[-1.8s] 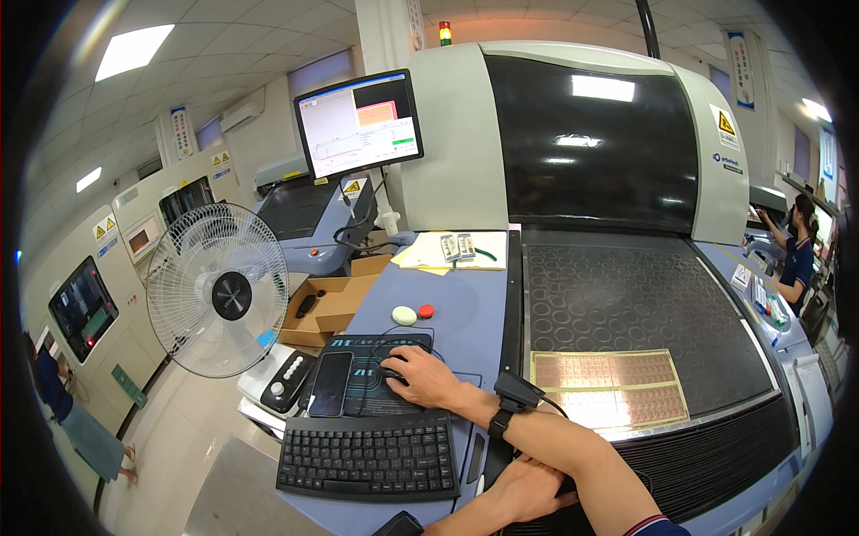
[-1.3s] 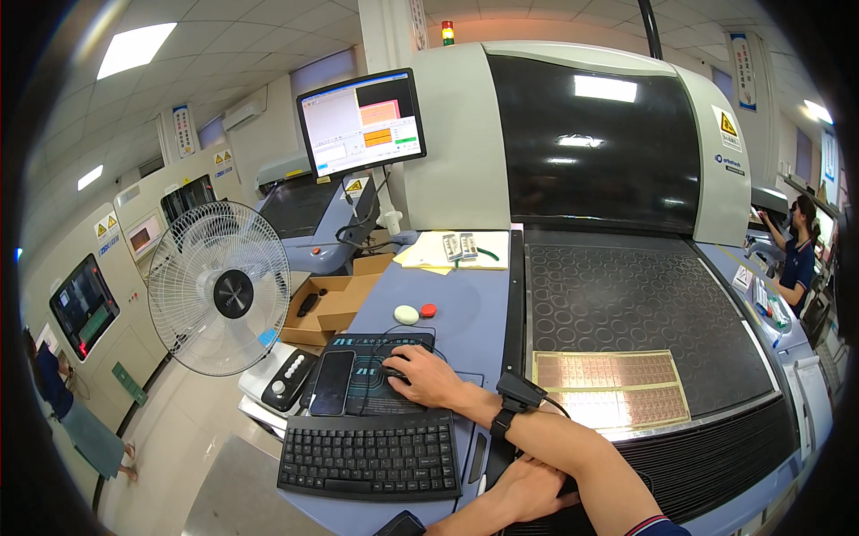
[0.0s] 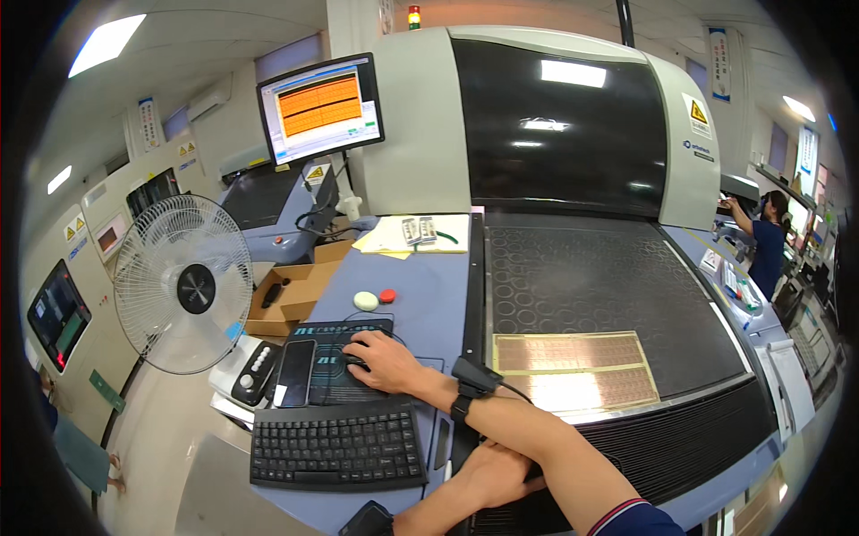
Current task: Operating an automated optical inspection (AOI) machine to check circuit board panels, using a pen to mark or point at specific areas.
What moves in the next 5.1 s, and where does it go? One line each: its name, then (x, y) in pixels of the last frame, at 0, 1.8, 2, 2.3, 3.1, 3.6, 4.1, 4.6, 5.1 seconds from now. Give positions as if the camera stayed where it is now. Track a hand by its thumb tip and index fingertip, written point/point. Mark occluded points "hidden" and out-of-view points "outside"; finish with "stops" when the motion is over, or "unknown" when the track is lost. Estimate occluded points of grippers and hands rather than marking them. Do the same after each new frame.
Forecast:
black computer mouse: (357, 358) (364, 351) (374, 352) (364, 358) stops
right hand: (352, 368)/(347, 350) (358, 358)/(352, 342) (369, 358)/(363, 341) (361, 364)/(355, 348) stops

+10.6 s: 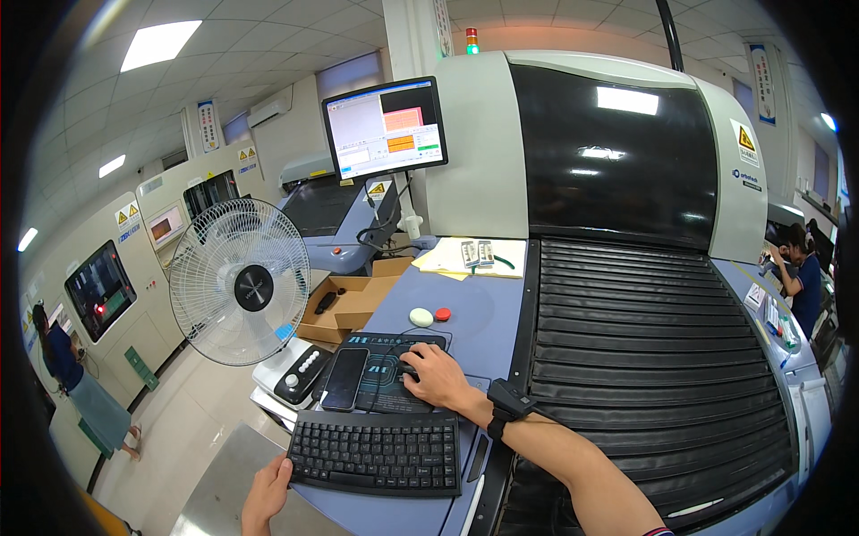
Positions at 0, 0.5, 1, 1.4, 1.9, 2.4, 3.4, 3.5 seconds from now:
white pen with blue cap: (472, 511) (472, 511) (472, 511) (472, 511) (472, 511) (588, 480) (635, 495) (641, 489)
left hand: (286, 461)/(291, 458) (286, 460)/(291, 457) (284, 462)/(290, 464) (284, 432)/(287, 428) (473, 533)/outside (596, 505)/(583, 503) (611, 518)/(596, 515) (614, 516)/(597, 515)
right hand: (407, 377)/(405, 359) (405, 381)/(403, 364) (404, 383)/(401, 367) (492, 338)/(489, 325) (620, 485)/(617, 461) (598, 511)/(603, 470) (626, 490)/(626, 468) (637, 485)/(639, 465)

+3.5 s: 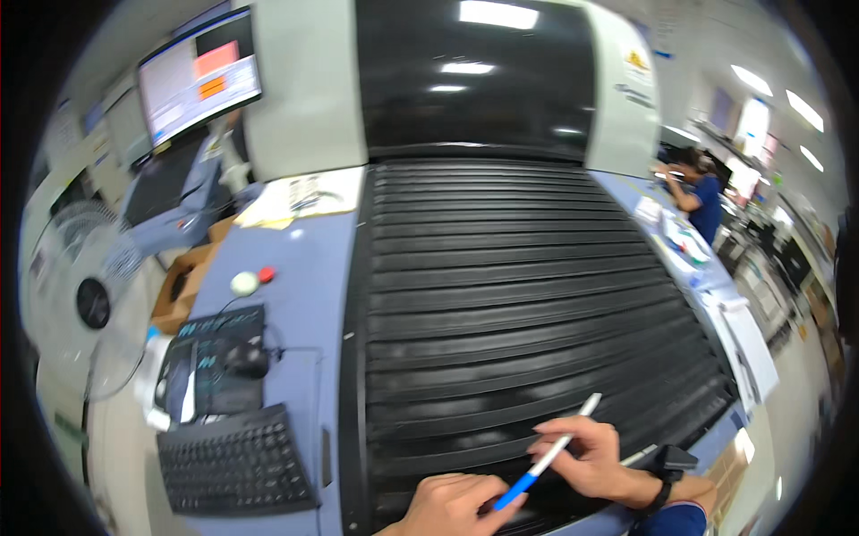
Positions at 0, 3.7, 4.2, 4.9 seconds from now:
white pen with blue cap: (548, 454) hidden (583, 414) (577, 415)
left hand: (519, 499)/(497, 500) (536, 475)/(511, 475) (530, 473)/(511, 470) (521, 464)/(502, 459)

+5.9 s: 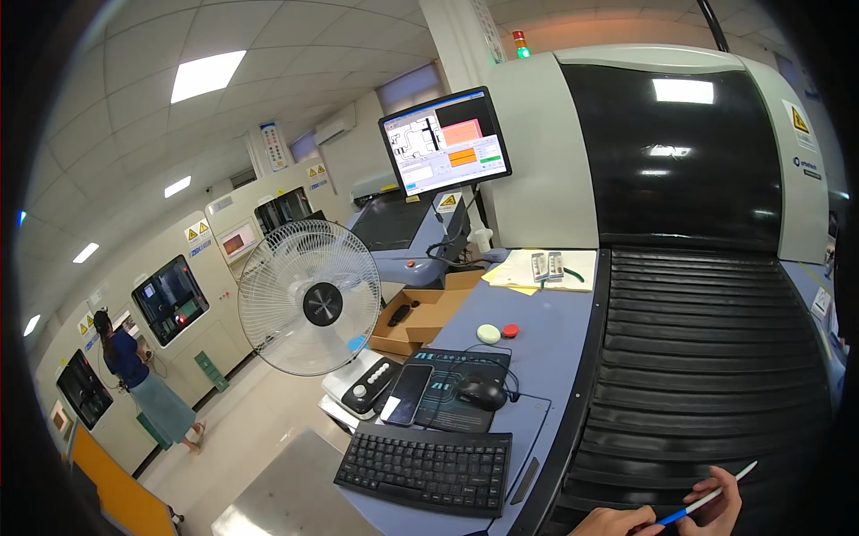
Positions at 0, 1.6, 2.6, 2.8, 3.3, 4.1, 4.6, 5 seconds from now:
right hand: (684, 514)/(712, 465) (698, 509)/(710, 482) (702, 506)/(712, 485) stops

